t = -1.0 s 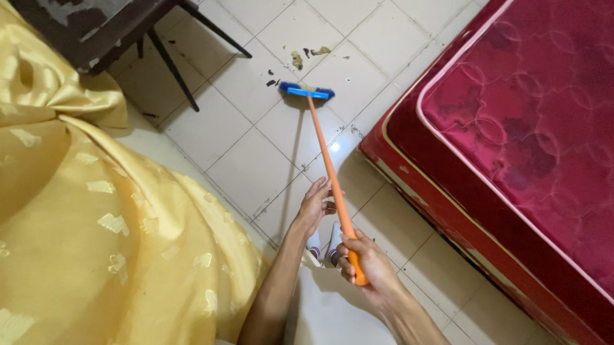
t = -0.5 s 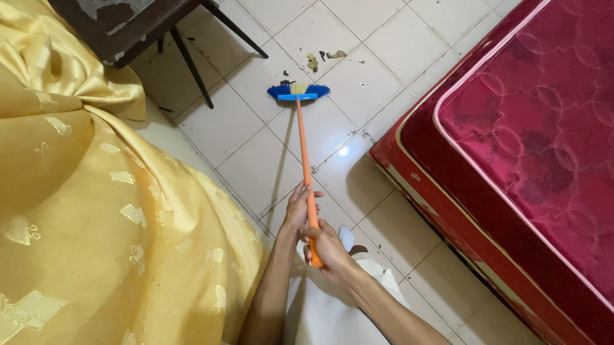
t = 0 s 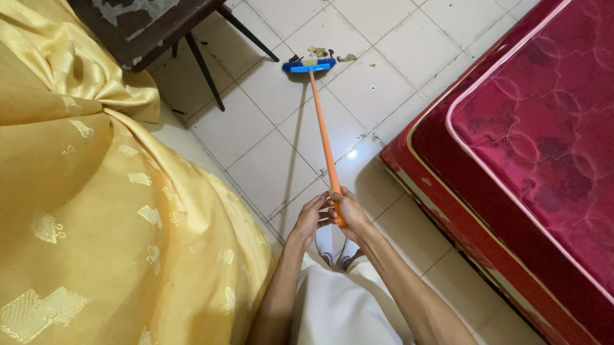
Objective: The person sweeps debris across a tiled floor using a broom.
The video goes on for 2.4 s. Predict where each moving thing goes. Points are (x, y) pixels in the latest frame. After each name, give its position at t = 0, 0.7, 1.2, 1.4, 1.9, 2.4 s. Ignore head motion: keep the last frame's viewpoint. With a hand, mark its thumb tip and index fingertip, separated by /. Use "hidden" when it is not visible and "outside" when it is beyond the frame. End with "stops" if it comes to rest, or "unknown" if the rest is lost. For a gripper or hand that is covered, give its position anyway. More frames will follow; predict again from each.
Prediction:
blue broom with orange handle: (322, 129) (320, 126) (335, 119) (348, 137) (362, 131) (376, 99)
leaf-like debris scraps: (322, 54) (327, 43) (327, 43) (327, 43) (327, 43) (353, 24)
left hand: (322, 198)/(333, 195) (322, 185)/(329, 180) (333, 185)/(338, 183) (337, 185)/(340, 182) (355, 187)/(355, 183) (368, 182)/(368, 178)
right hand: (332, 192)/(329, 192) (329, 187)/(327, 188) (352, 178)/(356, 181) (374, 210)/(372, 208) (380, 200)/(381, 199) (389, 167)/(389, 166)

